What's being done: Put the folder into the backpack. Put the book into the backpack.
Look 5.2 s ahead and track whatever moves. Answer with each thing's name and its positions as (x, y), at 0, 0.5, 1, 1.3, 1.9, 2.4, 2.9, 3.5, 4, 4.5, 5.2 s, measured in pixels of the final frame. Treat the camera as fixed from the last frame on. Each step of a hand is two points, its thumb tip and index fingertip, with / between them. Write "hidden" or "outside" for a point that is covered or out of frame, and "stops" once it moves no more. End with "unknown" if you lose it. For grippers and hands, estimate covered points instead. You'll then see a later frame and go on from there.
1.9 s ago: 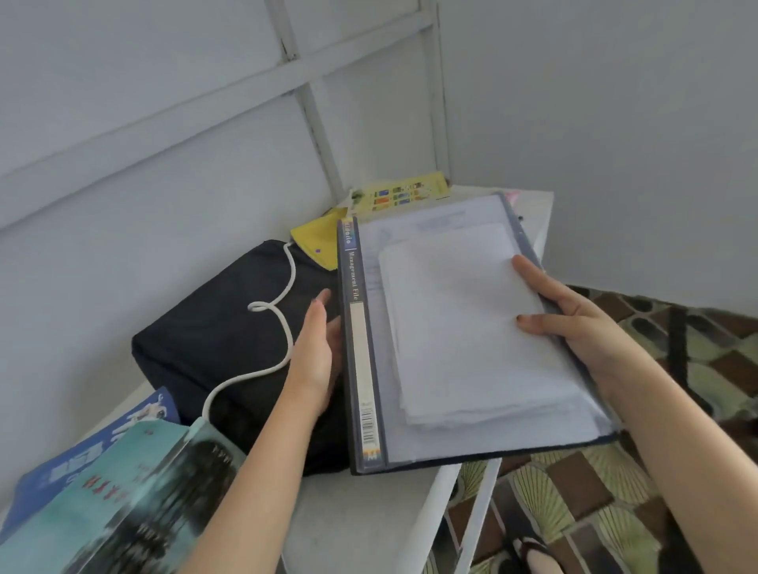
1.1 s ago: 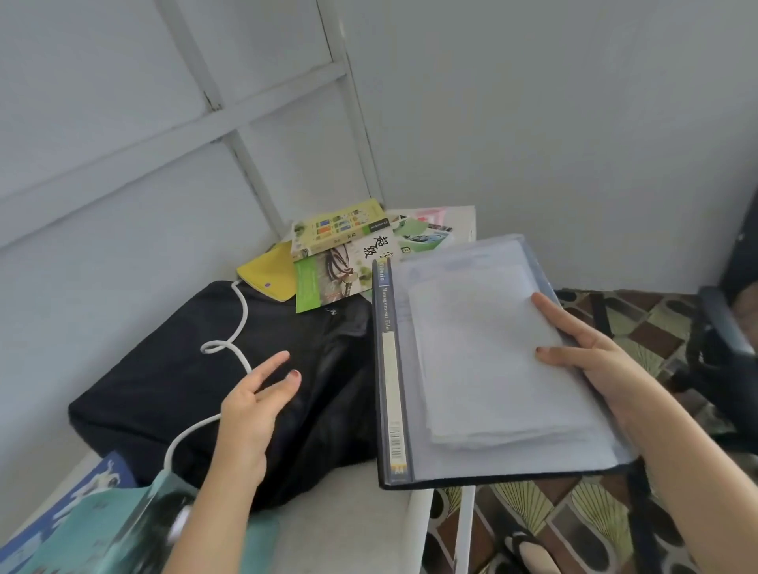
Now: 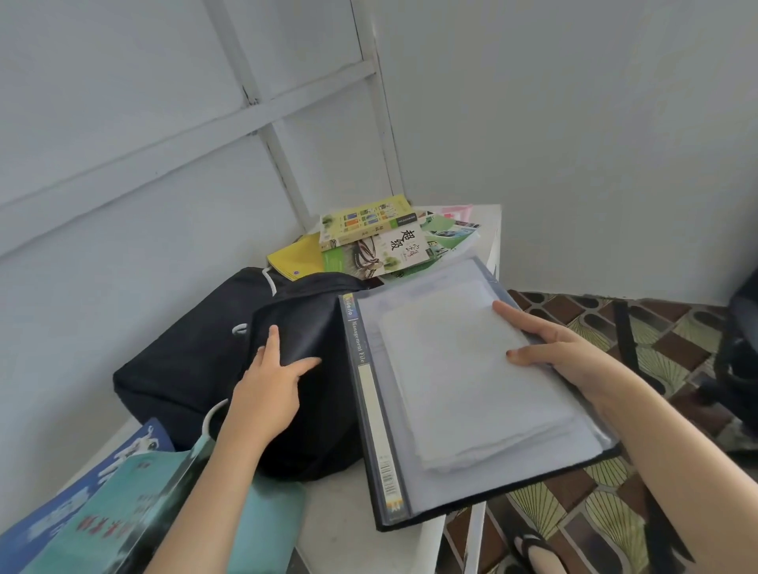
clear document folder with papers: (468, 388) (479, 418) (427, 423) (385, 413) (372, 416) (337, 397) (318, 385) (312, 386) (327, 420) stops
black backpack: (249, 367) (250, 369) (240, 360) (228, 355) (242, 355) (251, 363) (272, 373) (276, 376) (284, 384) (285, 325) (285, 325)
thick white, green and yellow book: (373, 239) (373, 239) (373, 239) (373, 239) (373, 239) (373, 239) (373, 239) (373, 239) (373, 239) (376, 242) (377, 214)
left hand: (294, 369)/(320, 348) (273, 374)/(305, 332) (256, 362)/(286, 311) (255, 366)/(284, 313) (252, 363)/(284, 315) (250, 361)/(282, 313) (247, 357)/(279, 308) (246, 361)/(279, 311) (297, 343)/(308, 330) (341, 244)/(331, 204) (341, 195)/(338, 170)
right hand: (506, 357)/(489, 304) (514, 369)/(481, 320) (442, 352)/(397, 327) (395, 334)/(370, 310) (451, 352)/(424, 344) (402, 338)/(378, 321) (361, 354)/(345, 333) (352, 343)/(344, 314) (372, 297)/(356, 284) (408, 231)/(395, 203) (402, 204)/(398, 151)

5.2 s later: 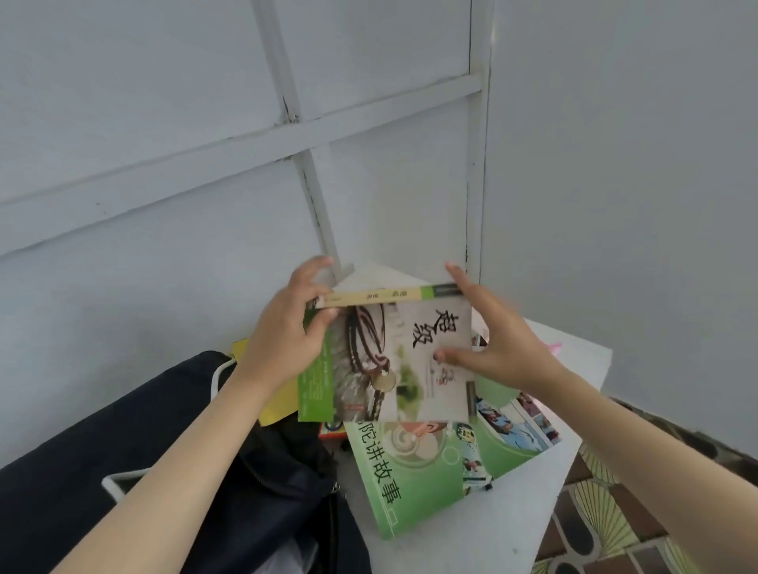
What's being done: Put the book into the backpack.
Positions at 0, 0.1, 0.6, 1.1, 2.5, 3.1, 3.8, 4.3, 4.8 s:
black backpack: (201, 485) (201, 485) (201, 485) (201, 485) outside outside outside outside outside
thick white, green and yellow book: (386, 355) (385, 327) (382, 311) (379, 346) outside outside outside outside outside
left hand: (338, 307)/(343, 270) (331, 290)/(316, 236) (307, 269)/(293, 209) (295, 375)/(303, 325) outside outside outside outside/(18, 551) outside/(61, 534)
right hand: (434, 349)/(451, 259) (427, 331)/(460, 231) (419, 308)/(429, 209) (437, 341)/(453, 248) outside/(448, 565) outside/(416, 523) outside outside/(196, 492) outside/(196, 563)

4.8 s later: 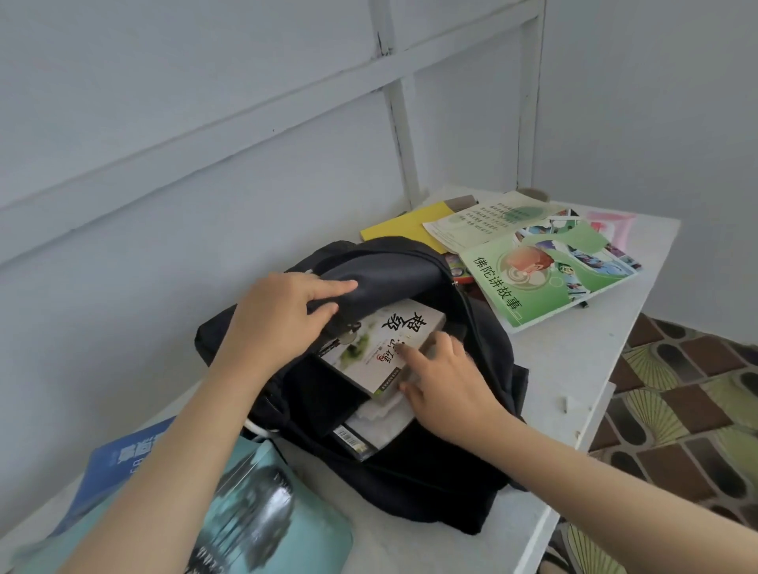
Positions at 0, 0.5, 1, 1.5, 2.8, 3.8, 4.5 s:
black backpack: (361, 385) (374, 375) (369, 371) (368, 373) (374, 377) (374, 314) (374, 314)
thick white, green and yellow book: (379, 346) (356, 327) (348, 316) (358, 311) (385, 313) hidden hidden
green cartoon-cover book: (545, 263) (545, 263) (545, 263) (545, 263) (545, 263) (554, 242) (555, 173)
left hand: (337, 303)/(356, 275) (314, 264)/(336, 239) (304, 263)/(320, 229) (298, 270)/(313, 235) (338, 305)/(363, 278) (490, 246)/(467, 191) (464, 151)/(489, 135)
right hand: (402, 376)/(399, 333) (355, 379)/(344, 341) (338, 359)/(317, 341) (359, 342)/(336, 323) (404, 376)/(382, 343) (586, 209)/(565, 180) (599, 128)/(614, 84)

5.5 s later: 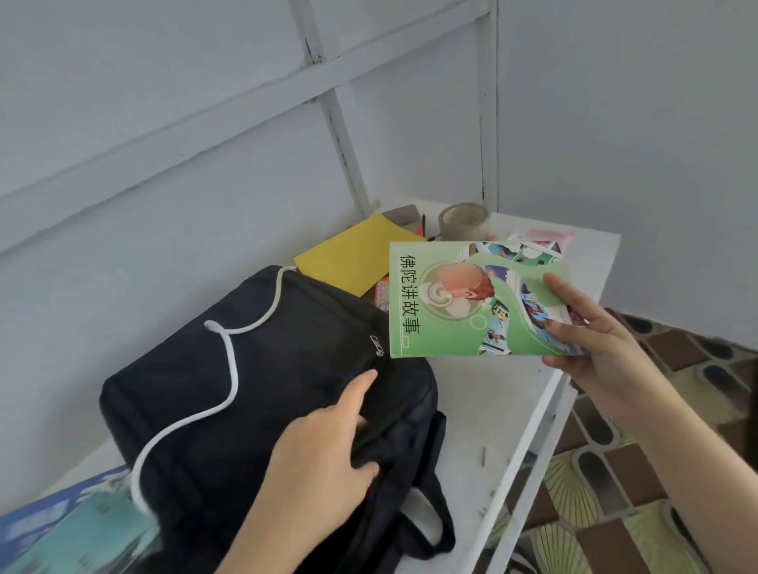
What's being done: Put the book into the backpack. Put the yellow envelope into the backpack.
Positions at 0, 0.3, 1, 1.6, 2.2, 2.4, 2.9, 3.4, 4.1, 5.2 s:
black backpack: (272, 414) (278, 429) (274, 420) (264, 430) (284, 434) (283, 433) (290, 429) (287, 430) (296, 426) (284, 414)
green cartoon-cover book: (486, 298) (488, 375) (452, 417) (443, 438) (301, 408) (278, 404) (278, 399) (271, 380) (263, 394) hidden
left hand: (387, 444)/(377, 347) (285, 373)/(267, 320) (322, 501)/(290, 404) (264, 424)/(297, 390) (215, 384)/(250, 362) (209, 385)/(243, 364) (204, 388)/(236, 365) (203, 392)/(236, 368) (202, 387)/(236, 364) (313, 262)/(317, 267)
right hand: (548, 333)/(537, 275) (581, 437)/(551, 343) (512, 448)/(518, 375) (516, 449)/(495, 396) (349, 408)/(348, 354) (298, 422)/(322, 348) (266, 449)/(288, 401) (248, 433)/(268, 374) (270, 447)/(270, 390) (383, 232)/(385, 232)

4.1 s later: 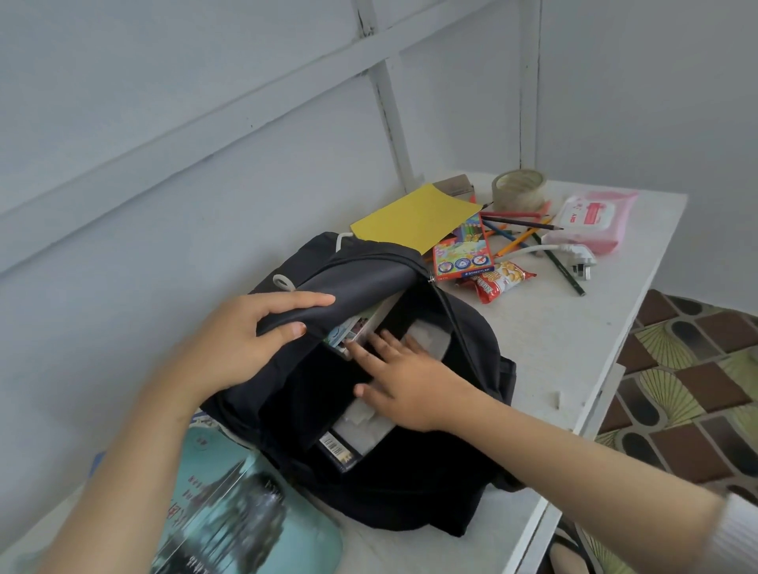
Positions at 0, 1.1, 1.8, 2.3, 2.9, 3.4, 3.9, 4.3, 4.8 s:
black backpack: (361, 379) (338, 377) (338, 377) (338, 377) (338, 377) (337, 362) (341, 359) (342, 360) (345, 368)
yellow envelope: (417, 218) (413, 224) (413, 145) (447, 206) (535, 296) (561, 345) (492, 335) (501, 338) (467, 380)
left hand: (304, 319)/(340, 294) (371, 227)/(375, 231) (358, 150)/(346, 103) (387, 223)/(397, 185) (457, 392)/(393, 291) (337, 341)/(299, 262) (386, 401)/(403, 367) (339, 402)/(366, 356) (316, 328)/(343, 296)
right hand: (355, 382)/(349, 335) (437, 197)/(439, 199) (458, 121)/(453, 106) (500, 177)/(478, 147) (607, 295)/(590, 250) (651, 360)/(632, 307) (565, 342)/(550, 292) (579, 343)/(561, 296) (538, 359)/(506, 326)

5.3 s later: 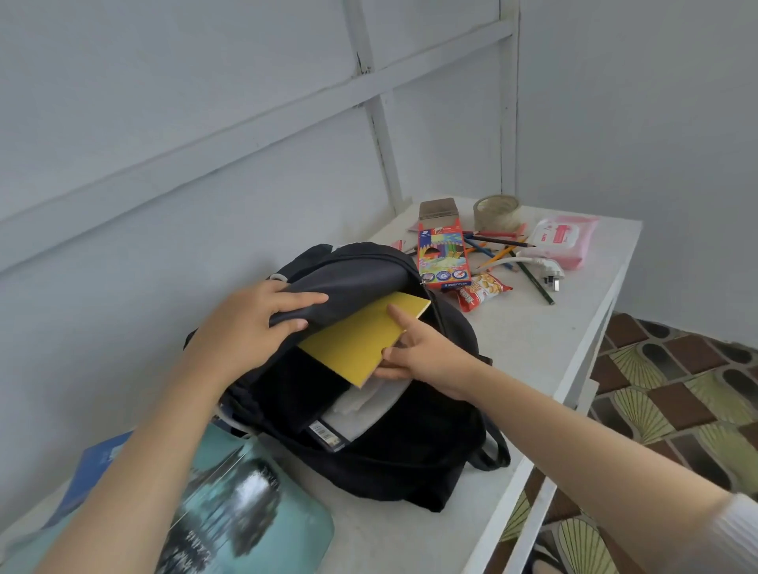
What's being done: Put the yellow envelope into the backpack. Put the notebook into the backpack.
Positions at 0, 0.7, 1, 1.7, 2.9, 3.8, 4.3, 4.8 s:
black backpack: (343, 379) (359, 378) (357, 374) (360, 368) (318, 369) stops
yellow envelope: (361, 337) (351, 322) (342, 319) hidden hidden hidden hidden hidden
teal notebook with tree cover: (225, 509) (225, 509) (225, 509) (225, 509) (164, 558) (102, 494) (272, 388) (479, 300)
left hand: (303, 317)/(327, 290) (292, 302)/(320, 281) (288, 296)/(317, 275) (327, 330)/(321, 278) outside outside/(4, 515) (204, 426)/(199, 394) (443, 457)/(377, 366)
right hand: (381, 353)/(390, 305) (355, 371)/(364, 325) (340, 354)/(349, 311) (397, 240)/(389, 226) (193, 502)/(211, 502) (191, 432)/(133, 393) (348, 364)/(309, 317) (550, 307)/(524, 255)

